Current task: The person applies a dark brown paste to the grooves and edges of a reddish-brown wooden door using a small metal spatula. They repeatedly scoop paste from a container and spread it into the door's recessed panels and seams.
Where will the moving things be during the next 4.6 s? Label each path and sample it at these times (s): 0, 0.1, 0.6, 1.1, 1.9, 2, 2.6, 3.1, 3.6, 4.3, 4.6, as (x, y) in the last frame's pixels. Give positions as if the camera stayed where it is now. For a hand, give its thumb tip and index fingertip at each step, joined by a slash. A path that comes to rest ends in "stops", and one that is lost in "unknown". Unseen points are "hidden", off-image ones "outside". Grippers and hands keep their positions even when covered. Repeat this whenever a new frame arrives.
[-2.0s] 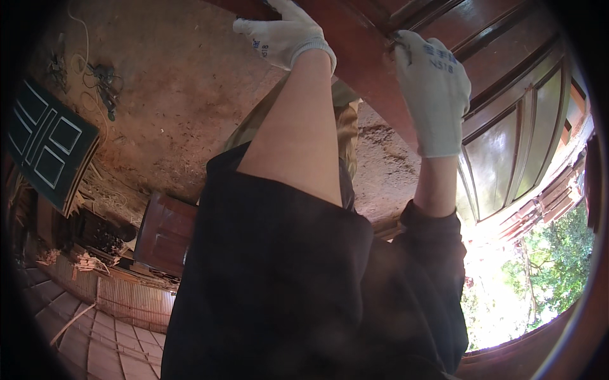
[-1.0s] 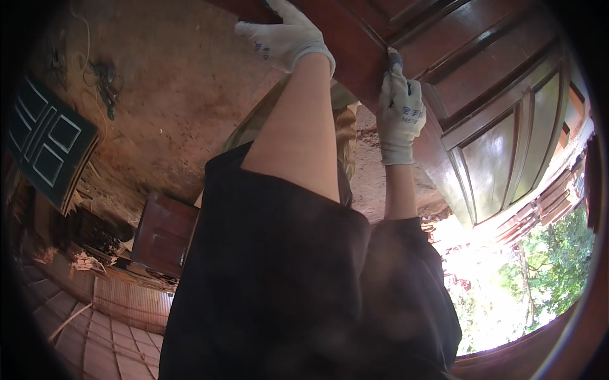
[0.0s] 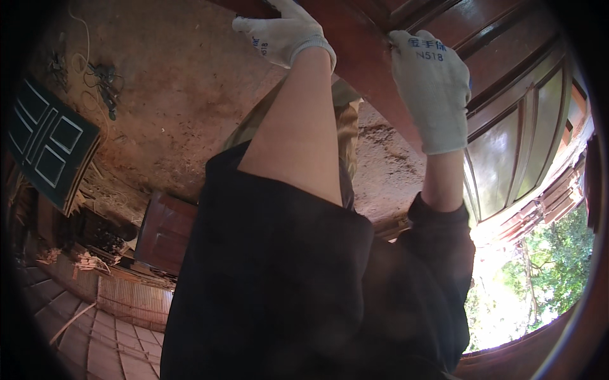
small metal spatula: (389, 39) (392, 42) (408, 50) (400, 50) (394, 97) (387, 85) (421, 104) (484, 14) outside outside outside
left hand: outside/(242, 24) outside/(239, 24) outside/(240, 25) outside/(240, 24) (266, 31)/(248, 34) (265, 30)/(247, 29) unknown
right hand: (401, 55)/(404, 48) (411, 58)/(412, 49) (407, 74)/(410, 55) (403, 67)/(405, 55) (391, 116)/(401, 102) (386, 114)/(397, 99) (409, 120)/(419, 108) (477, 21)/(485, 19) (485, 10)/(498, 4) (486, 2)/outside outside

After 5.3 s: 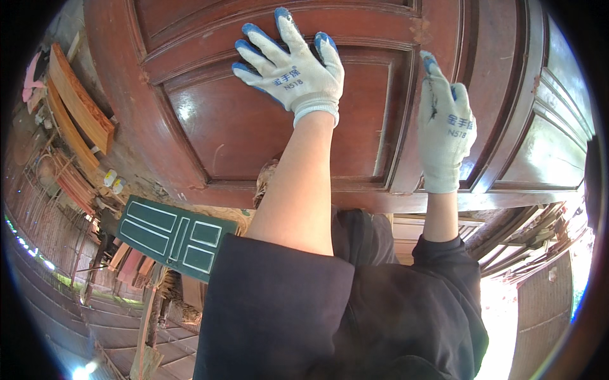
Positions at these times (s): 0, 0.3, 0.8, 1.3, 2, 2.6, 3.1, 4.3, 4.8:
right hand: (428, 84)/(426, 61) (428, 85)/(427, 66) (436, 83)/(436, 67) (431, 78)/(429, 59) (428, 84)/(426, 63) (420, 81)/(419, 65) (419, 83)/(418, 69) (419, 86)/(418, 71) (423, 77)/(421, 62)

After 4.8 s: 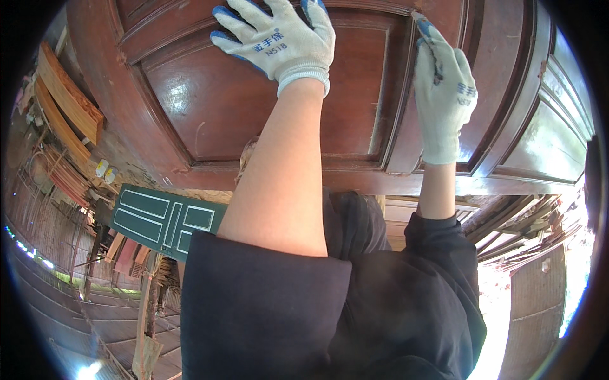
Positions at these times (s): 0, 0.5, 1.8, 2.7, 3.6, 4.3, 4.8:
small metal spatula: (418, 18) (417, 19) (475, 96) (418, 180) (434, 184) (278, 175) hidden
round container of brown paste: (247, 154) (247, 154) (247, 154) (247, 154) (247, 154) (265, 168) (267, 163)
right hand: (423, 47)/(422, 30) (419, 44)/(422, 27) (473, 115)/(476, 96) (416, 192)/(423, 183) (431, 197)/(438, 186) (285, 183)/(294, 165) (285, 149)/(288, 142)

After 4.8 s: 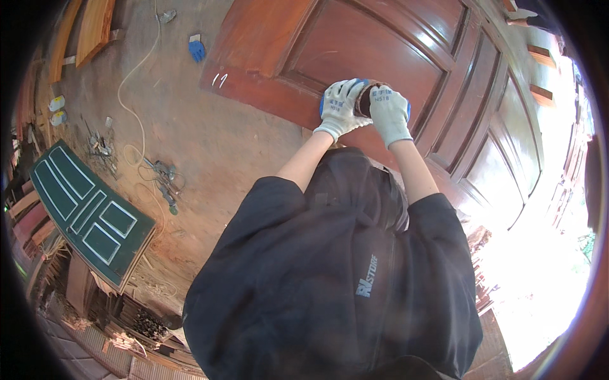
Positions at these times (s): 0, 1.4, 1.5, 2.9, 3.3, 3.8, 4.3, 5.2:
small metal spatula: hidden (431, 174) (431, 173) (426, 157) (429, 159) (425, 159) (430, 159) (431, 160)
left hand: (367, 119)/(365, 83) (340, 113)/(310, 106) (340, 112)/(310, 106) (346, 110)/(315, 104) stops
right hand: (377, 100)/(377, 98) (432, 187)/(435, 177) (431, 184)/(435, 174) (429, 170)/(429, 159) (427, 171)/(428, 160) (424, 170)/(427, 160) (427, 171)/(430, 160) (430, 171)/(431, 160)

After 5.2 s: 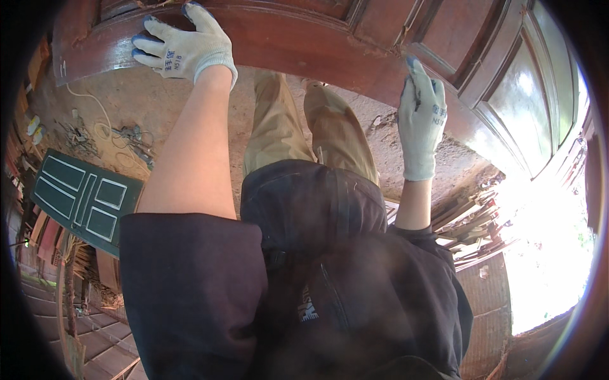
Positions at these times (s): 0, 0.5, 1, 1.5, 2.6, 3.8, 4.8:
right hand: (409, 81)/(410, 58) (421, 77)/(419, 59) (422, 81)/(419, 61) (413, 70)/(411, 52) (404, 80)/(403, 58) (413, 76)/(410, 56) (409, 78)/(407, 59)

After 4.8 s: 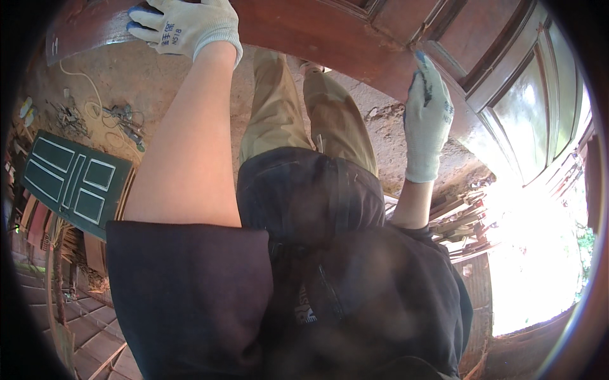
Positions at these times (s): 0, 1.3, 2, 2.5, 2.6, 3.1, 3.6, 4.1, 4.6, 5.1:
small metal spatula: (417, 52) (418, 48) (412, 135) (422, 147) (422, 138) (456, 100) (453, 97) (452, 96) (457, 101) (465, 108)
right hand: (420, 75)/(420, 55) (429, 68)/(422, 57) (415, 150)/(413, 133) (420, 157)/(421, 144) (419, 154)/(420, 141) (449, 116)/(457, 102) (442, 113)/(452, 98) (443, 110)/(454, 97) (446, 114)/(457, 101) (450, 117)/(464, 106)

